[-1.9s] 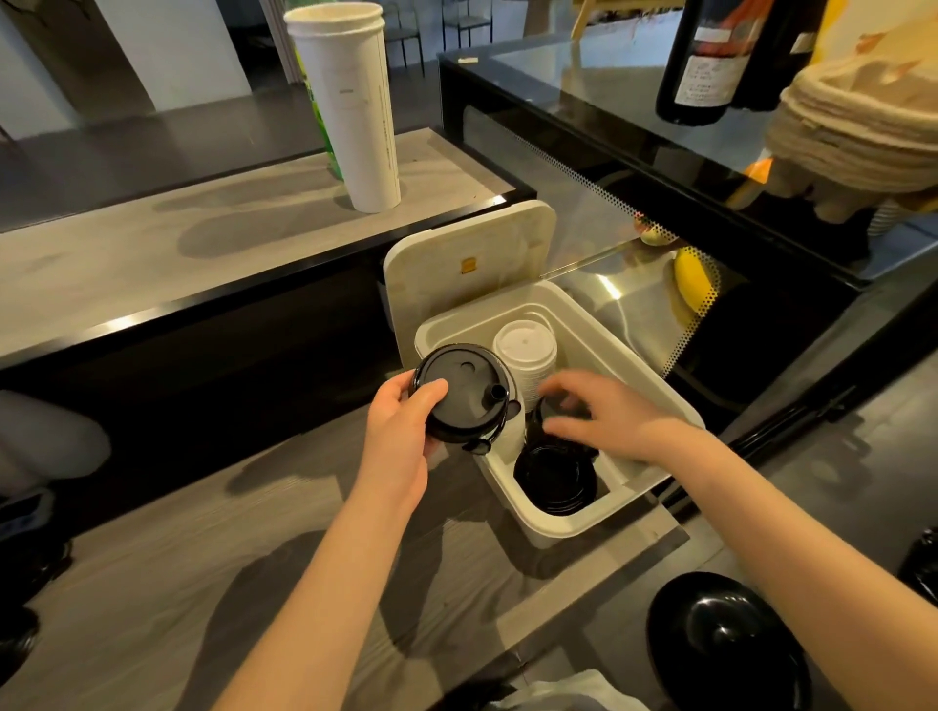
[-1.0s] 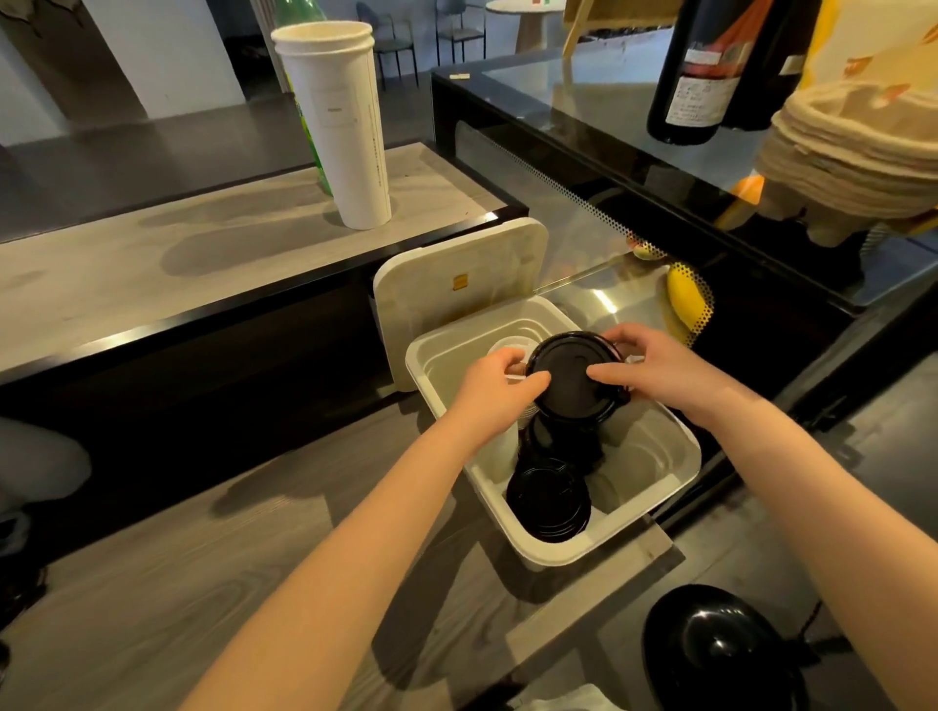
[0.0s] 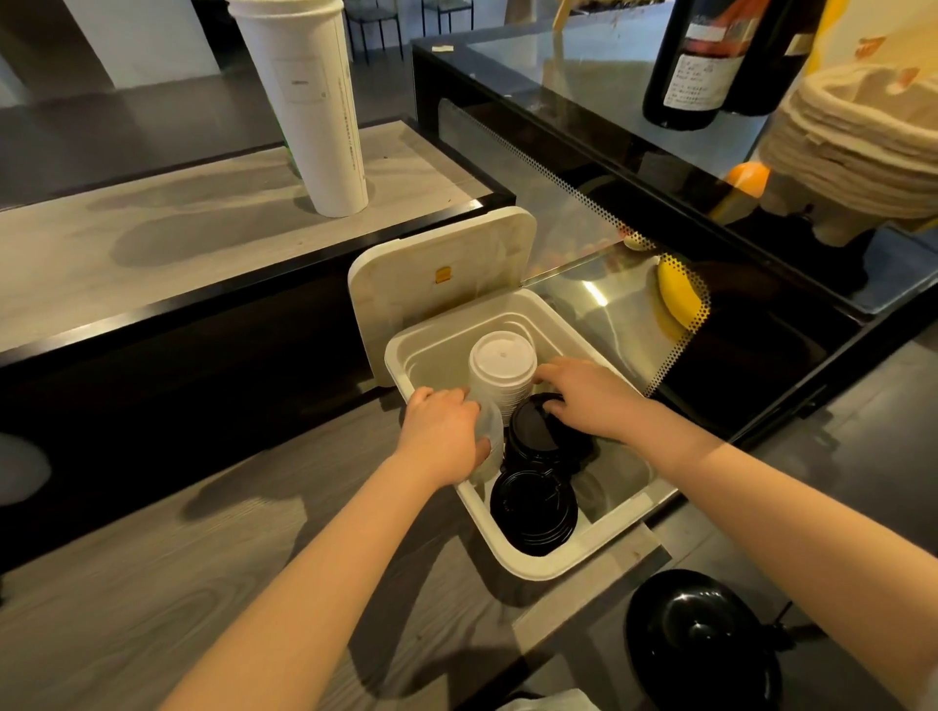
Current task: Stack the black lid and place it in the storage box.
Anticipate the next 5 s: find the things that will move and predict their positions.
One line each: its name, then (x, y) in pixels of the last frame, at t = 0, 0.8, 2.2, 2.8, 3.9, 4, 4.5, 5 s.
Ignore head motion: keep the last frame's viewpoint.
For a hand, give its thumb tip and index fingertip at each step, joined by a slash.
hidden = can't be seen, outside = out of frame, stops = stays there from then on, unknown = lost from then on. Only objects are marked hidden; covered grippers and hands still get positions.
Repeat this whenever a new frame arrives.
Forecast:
left hand: (493, 431)/(478, 404) (490, 436)/(474, 409) (38, 687)/(20, 665) outside outside outside outside outside
right hand: (544, 404)/(529, 375) (558, 458)/(553, 411) (125, 599)/(129, 557) outside outside outside outside outside

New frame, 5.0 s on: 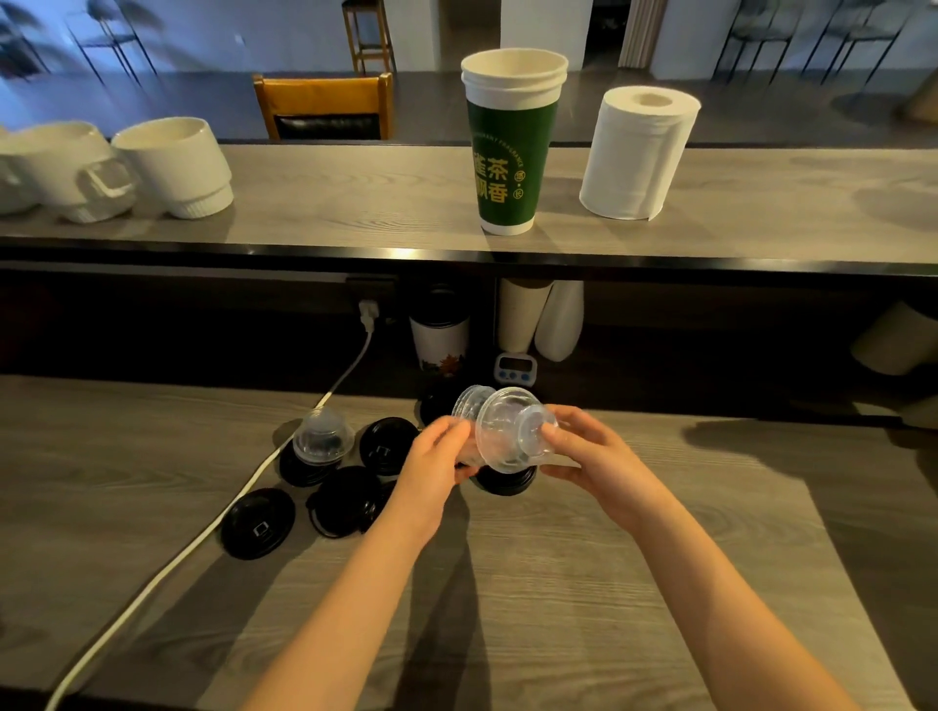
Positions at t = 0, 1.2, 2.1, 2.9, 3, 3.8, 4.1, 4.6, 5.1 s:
clear dome lid: (514, 430) outside outside outside outside outside hidden hidden hidden
clear dome lid: (476, 421) outside outside outside hidden hidden hidden hidden hidden
black sip lid: (408, 515) (408, 515) (408, 515) (408, 515) (408, 515) (408, 515) (408, 515) (403, 509) (429, 496)
left hand: (469, 421)/(486, 426) outside outside outside outside (796, 484)/(756, 442) (626, 511)/(595, 477) (429, 539)/(405, 480) (447, 522)/(424, 452)
right hand: (538, 430)/(528, 417) outside outside outside outside (900, 499)/(881, 457) (696, 519)/(683, 483) (546, 534)/(542, 505) (496, 489)/(499, 427)

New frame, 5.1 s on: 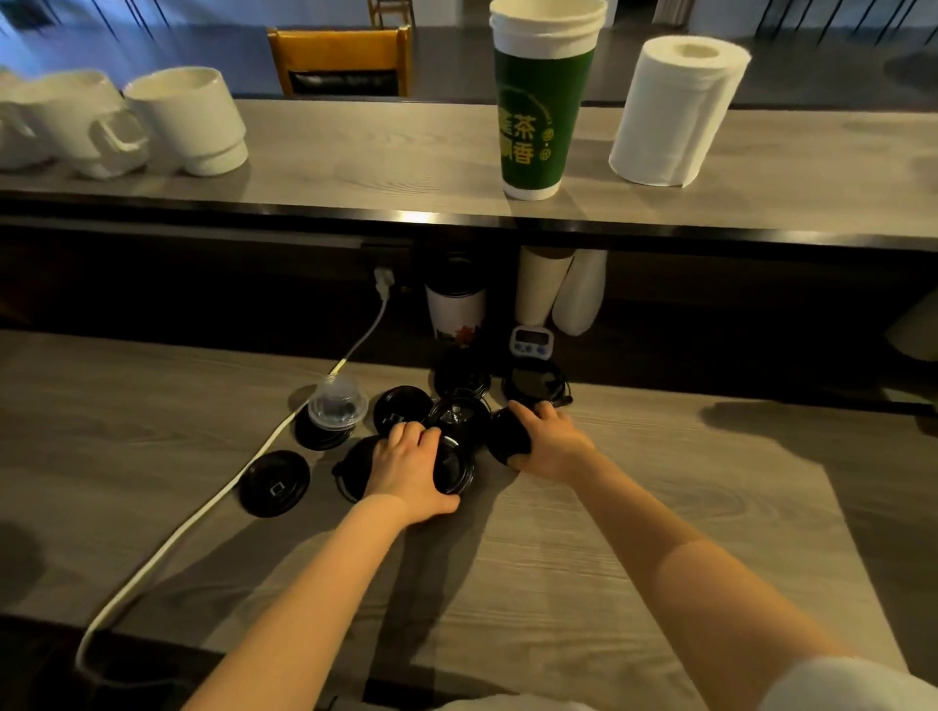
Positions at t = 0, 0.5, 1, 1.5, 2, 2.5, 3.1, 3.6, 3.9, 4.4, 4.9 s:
black sip lid: (441, 465) (459, 457) (489, 448) (488, 460) (480, 473) (440, 483) (401, 458) (416, 466) (432, 472) (524, 473) (522, 486)
black sip lid: (511, 435) (522, 445) (501, 444) (490, 457) (483, 469) (444, 481) (408, 457) (423, 463) (438, 467) (523, 469) (521, 482)
black sip lid: (273, 484) (273, 484) (273, 484) (273, 484) (273, 484) (273, 484) (274, 486) (305, 493) (375, 446) (517, 467) (521, 479)
left hand: (458, 491)/(437, 422) (479, 488)/(447, 423) (512, 488)/(470, 407) (481, 453)/(467, 410) (466, 466)/(455, 418) (417, 472)/(416, 456) (327, 465)/(291, 438) (325, 504)/(304, 464) (386, 471)/(352, 406) (530, 505)/(509, 402) (513, 481)/(488, 420)
right hand: (508, 461)/(512, 400) (508, 480)/(526, 415) (487, 463)/(489, 408) (485, 510)/(480, 407) (494, 481)/(486, 433) (446, 456)/(447, 450) (408, 452)/(411, 434) (428, 460)/(428, 448) (444, 464)/(443, 451) (537, 443)/(512, 447) (535, 473)/(529, 438)

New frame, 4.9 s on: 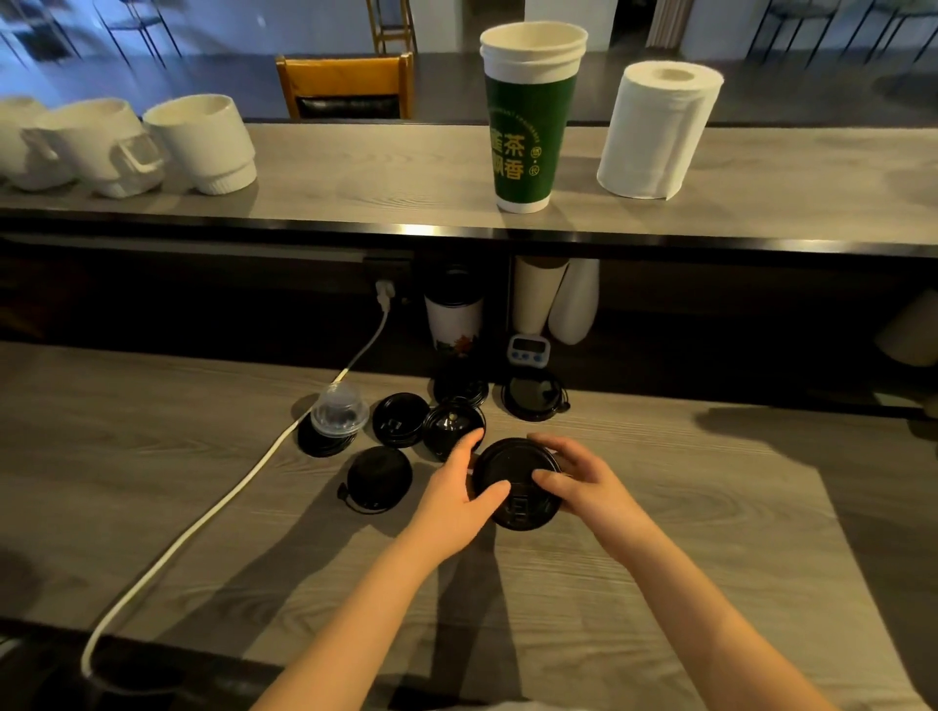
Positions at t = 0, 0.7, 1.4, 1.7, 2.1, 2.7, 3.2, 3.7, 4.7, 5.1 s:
black sip lid: (517, 485) (480, 450) (513, 433) (512, 438) (540, 442) (646, 465) outside outside outside outside
black sip lid: (517, 484) (480, 449) (513, 431) (512, 437) (538, 440) (646, 463) outside outside outside outside
black sip lid: (517, 481) (480, 445) (513, 428) (512, 435) (537, 439) (648, 462) outside outside outside outside
black sip lid: (402, 419) (402, 419) (405, 407) (445, 401) (524, 438) (638, 459) outside outside outside outside
left hand: (509, 481)/(485, 423) (456, 440)/(444, 412) (418, 427)/(395, 377) (461, 426)/(427, 362) (541, 471)/(513, 387) (650, 509)/(642, 402) outside outside outside outside
right hand: (530, 474)/(524, 440) (490, 448)/(491, 414) (523, 431)/(532, 405) (522, 433)/(529, 409) (558, 428)/(545, 409) (651, 464)/(652, 424) outside outside outside outside

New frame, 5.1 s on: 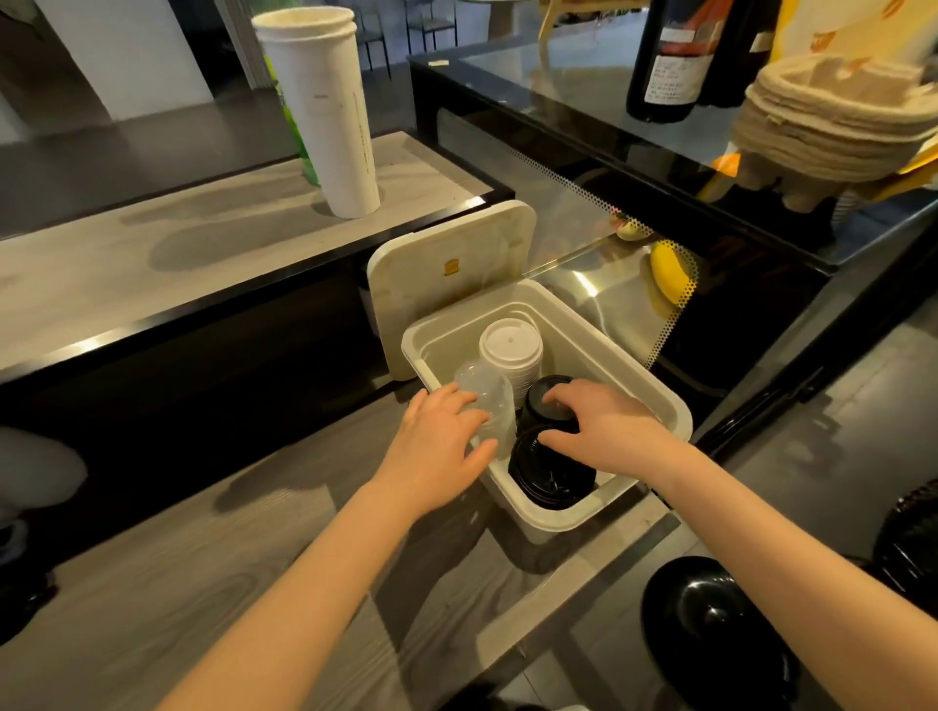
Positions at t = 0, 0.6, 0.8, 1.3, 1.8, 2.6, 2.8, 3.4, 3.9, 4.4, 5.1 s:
left hand: (496, 433)/(493, 406) (188, 541)/(186, 501) (67, 621)/(69, 582) outside outside outside outside outside outside outside outside
right hand: (536, 429)/(538, 396) (261, 501)/(267, 456) (143, 573)/(162, 526) outside outside outside outside outside outside outside outside

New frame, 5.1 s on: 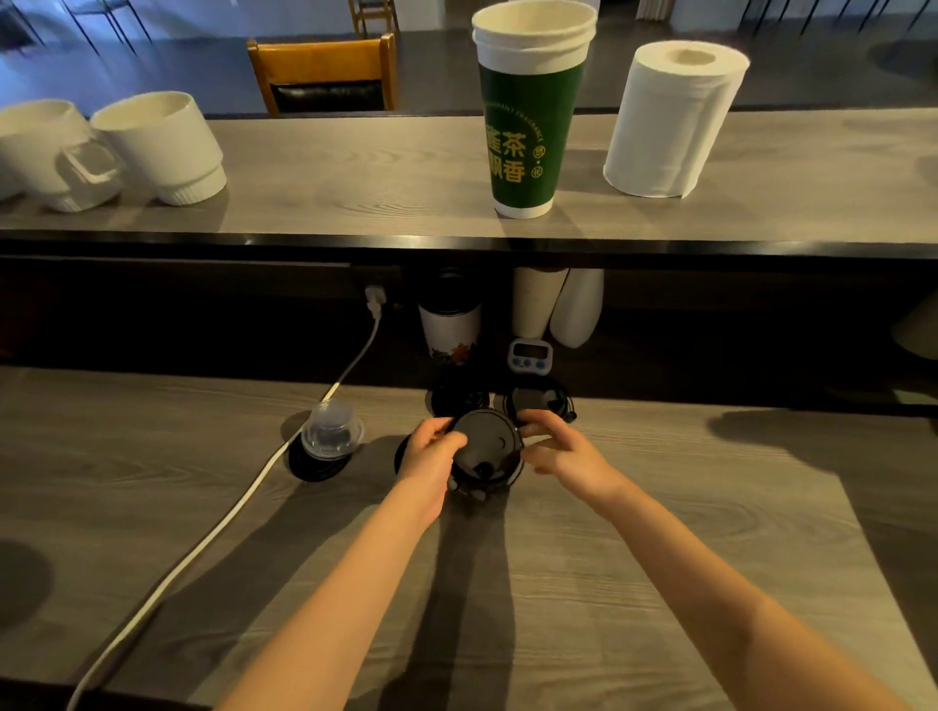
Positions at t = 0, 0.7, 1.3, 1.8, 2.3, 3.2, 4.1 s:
black sip lid: (409, 456) (409, 456) (409, 456) (409, 456) (413, 455) (419, 453) (671, 472)
black lid with stopper: (484, 447) (467, 429) (485, 455) (479, 458) (439, 459) (355, 427) (560, 464)
black lid with stopper: (482, 459) (467, 422) (483, 456) (475, 469) (426, 465) (335, 421) (583, 488)
black lid with stopper: (539, 403) (534, 411) (508, 442) (482, 451) (440, 452) (357, 422) (563, 458)
left hand: (462, 437)/(459, 423) (456, 429)/(442, 392) (467, 438)/(465, 411) (472, 456)/(456, 417) (425, 456)/(415, 424) (345, 428)/(320, 404) (548, 456)/(533, 416)
right hand: (520, 452)/(512, 416) (519, 434)/(558, 387) (496, 482)/(512, 411) (490, 494)/(494, 404) (459, 459)/(460, 423) (420, 483)/(429, 423) (632, 500)/(675, 427)

